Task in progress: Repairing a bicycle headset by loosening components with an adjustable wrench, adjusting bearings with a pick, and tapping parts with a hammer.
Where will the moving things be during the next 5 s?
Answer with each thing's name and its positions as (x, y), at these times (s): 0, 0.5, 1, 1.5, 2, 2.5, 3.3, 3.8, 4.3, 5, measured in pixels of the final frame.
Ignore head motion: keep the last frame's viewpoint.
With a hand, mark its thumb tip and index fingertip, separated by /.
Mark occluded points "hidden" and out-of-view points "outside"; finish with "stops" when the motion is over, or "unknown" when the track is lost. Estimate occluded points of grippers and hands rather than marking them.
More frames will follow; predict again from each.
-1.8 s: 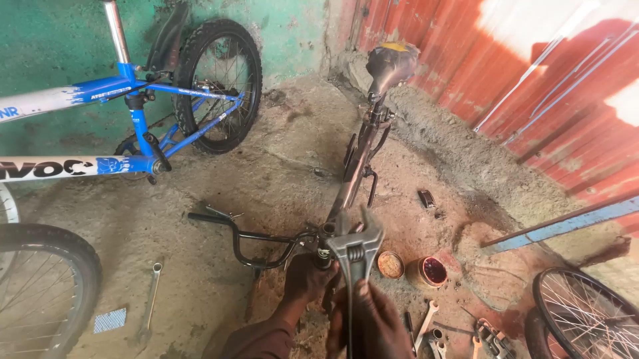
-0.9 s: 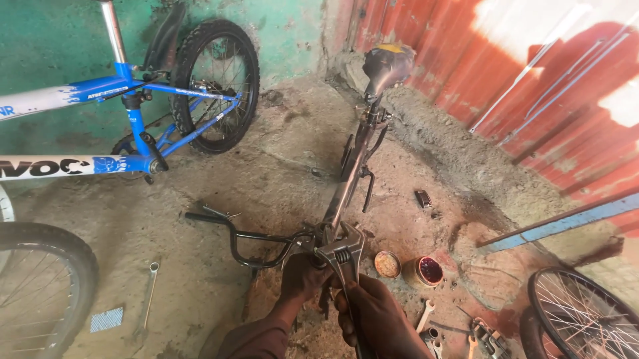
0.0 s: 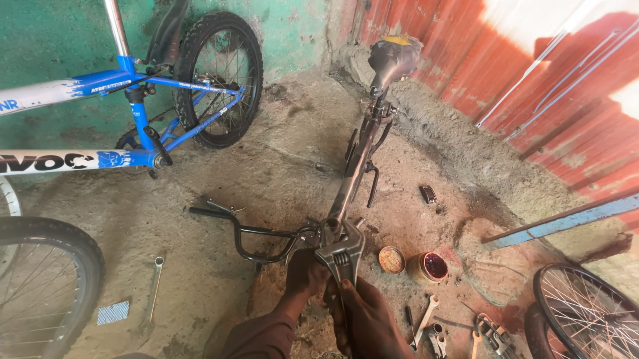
large adjustable wrench: (348, 297) (363, 304) (344, 296) (346, 295) (373, 304) (363, 303) (344, 296) (373, 253) (338, 160) (378, 288)
dark bicycle frame with saddle and fork: (357, 163) (354, 165) (356, 164) (356, 163) (356, 164) (355, 162) (354, 162) (355, 158) (360, 149) (361, 176)
headset locknut: (332, 224) (332, 224) (332, 224) (332, 224) (332, 224) (332, 224) (329, 225) (327, 219) (337, 228) (363, 236)
left hand: (333, 268)/(326, 280) (341, 265)/(326, 272) (329, 267)/(326, 271) (337, 268)/(324, 272) (337, 259)/(322, 264) (337, 261)/(323, 265) (334, 256)/(326, 265) (332, 249)/(323, 260) (340, 262)/(330, 266) (354, 262)/(343, 273)
right hand: (347, 278)/(330, 294) (361, 270)/(340, 296) (340, 278)/(329, 291) (340, 265)/(324, 278) (369, 267)/(350, 302) (360, 274)/(341, 297) (338, 258)/(341, 276) (358, 234)/(363, 255) (324, 200)/(346, 186) (407, 272)/(406, 289)

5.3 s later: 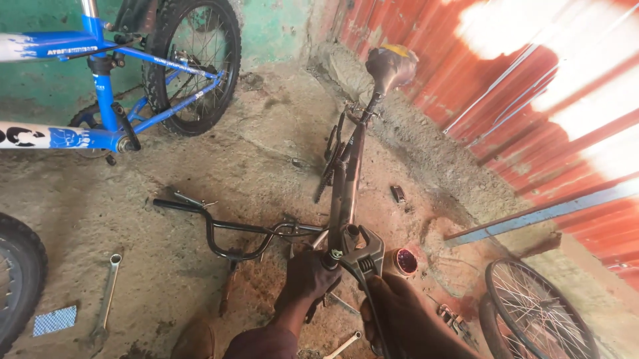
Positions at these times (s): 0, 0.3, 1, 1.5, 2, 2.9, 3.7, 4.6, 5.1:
large adjustable wrench: (375, 299) (354, 293) (407, 283) (344, 344) stops
dark bicycle frame with saddle and fork: (350, 172) (352, 167) (357, 174) (354, 169) (355, 168) (355, 152) (359, 171) (345, 162) (342, 166)
left hand: (343, 259)/(329, 271) (349, 263)/(326, 270) (344, 270)/(331, 272) (340, 262)/(331, 264) (343, 263)/(329, 268) (345, 267)/(333, 266) (333, 269)/(320, 279) (327, 264)/(316, 271) (323, 263)/(312, 258)
right hand: (375, 275)/(364, 289) (356, 267)/(343, 280) (408, 251)/(393, 267) (358, 309)/(360, 316) (352, 234)/(357, 238) (366, 241)/(357, 240) (333, 235)/(338, 230) (326, 242)/(323, 239) (320, 238)/(324, 237)

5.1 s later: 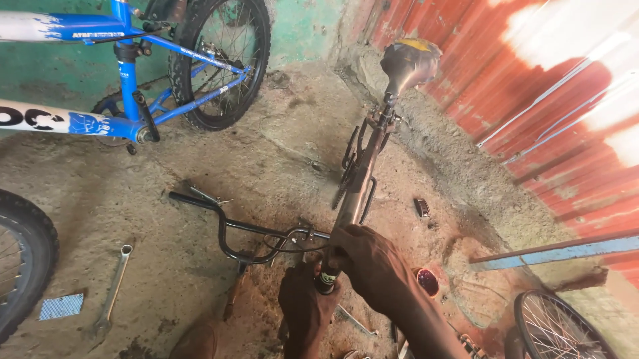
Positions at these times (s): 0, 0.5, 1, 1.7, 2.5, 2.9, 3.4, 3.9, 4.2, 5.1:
dark bicycle frame with saddle and fork: (361, 175) (361, 176) (360, 172) (365, 173) (382, 173) stops
headset locknut: hidden hidden hidden hidden hidden (386, 286) (381, 272) (397, 278) (388, 278) hidden
left hand: (333, 279)/(321, 271) (334, 275)/(323, 280) (331, 273)/(321, 274) (338, 278)/(321, 279) (356, 259)/(345, 232) (355, 259)/(348, 238) (353, 256)/(344, 233) stops
right hand: (332, 256)/(336, 255) (332, 248)/(346, 253) (327, 252)/(342, 250) (326, 244)/(341, 247) (344, 239)/(353, 233) (352, 252)/(347, 246) (352, 242)/(342, 236) (361, 244)/(343, 239) (356, 245)/(349, 237) (353, 244)/(355, 235)

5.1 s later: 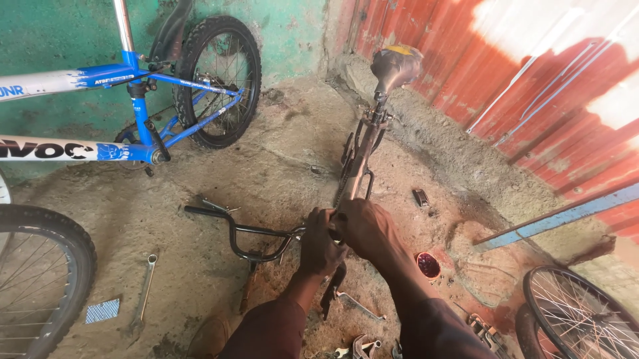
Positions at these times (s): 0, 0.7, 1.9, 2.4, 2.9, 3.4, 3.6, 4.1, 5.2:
dark bicycle frame with saddle and fork: (358, 163) (356, 162) (368, 163) (365, 164) (370, 151) (370, 154) (372, 154) (370, 157) (374, 150)
headset locknut: hidden (340, 218) (382, 220) (398, 254) (394, 249) stops
thin black-handled pick: (401, 314) (401, 314) (401, 314) (401, 314) (401, 275) (401, 219) (395, 221) (387, 221) (390, 227)
left hand: (348, 233)/(337, 216) (350, 235)/(336, 216) (360, 234)/(355, 215) (344, 218)/(337, 220) (342, 221)/(351, 211) (347, 230)/(348, 212) (347, 230)/(348, 212) (343, 233)/(349, 212) (350, 223)/(345, 212)
right hand: (339, 222)/(341, 215) (337, 225)/(331, 214) (370, 223)/(372, 224) (375, 288)/(379, 285) (400, 314)/(402, 310) (418, 227)/(415, 225) (397, 236)/(399, 231) (383, 228)/(389, 239) (385, 233)/(388, 238)

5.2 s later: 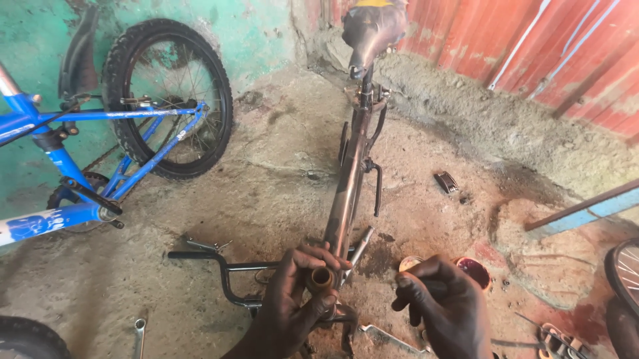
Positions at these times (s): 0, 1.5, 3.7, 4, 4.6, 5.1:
dark bicycle frame with saddle and fork: (351, 168) (341, 179) (342, 193) (340, 196) (340, 193) (339, 200)
thin black-handled pick: (401, 282) (371, 286) (324, 317) (323, 309) (316, 301) (314, 298)
left hand: (334, 292)/(325, 272) (310, 308)/(311, 286) (298, 326)/(306, 302) (297, 328)/(306, 310) (296, 324)/(299, 315) (299, 325)/(310, 306)
right hand: (399, 282)/(404, 287) (368, 296)/(362, 282) (339, 334)/(324, 318) (357, 337)/(324, 316) (338, 324)/(315, 305) (346, 317)/(320, 305)

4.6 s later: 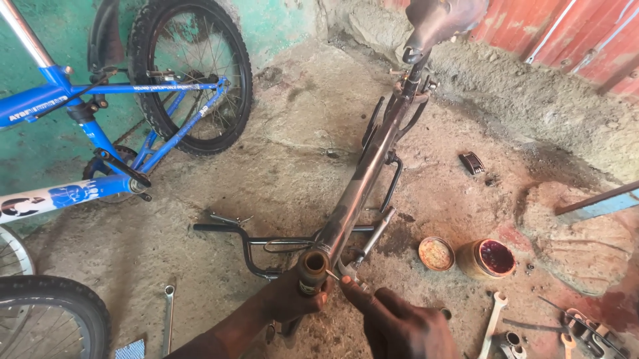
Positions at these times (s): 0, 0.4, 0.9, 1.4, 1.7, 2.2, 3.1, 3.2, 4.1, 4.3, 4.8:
dark bicycle frame with saddle and fork: (366, 172) (365, 179) (364, 174) (364, 170) (363, 169) (355, 172) (345, 171) (345, 171) (354, 160) stops
thin black-handled pick: (349, 285) (354, 282) (354, 282) (351, 277) (348, 271) (343, 267) (326, 273) (325, 272) (341, 254) (341, 257) (383, 246)
left hand: (321, 303)/(324, 294) (324, 305)/(335, 286) (324, 307)/(334, 284) (328, 297)/(333, 262) (326, 296)/(328, 281) (324, 296)/(326, 277) (306, 291)/(303, 290) (306, 289)/(324, 265) (327, 278)/(327, 271) (328, 280)/(331, 268) (327, 278)/(327, 274)
right hand: (369, 307)/(345, 288) (380, 302)/(352, 289) (393, 313)/(354, 283) (374, 300)/(347, 278) (369, 291)/(345, 272) (362, 284)/(341, 272) (353, 294)/(332, 277) (349, 294)/(328, 276) (366, 271)/(339, 255) (368, 270)/(343, 257) (390, 257)/(378, 262)

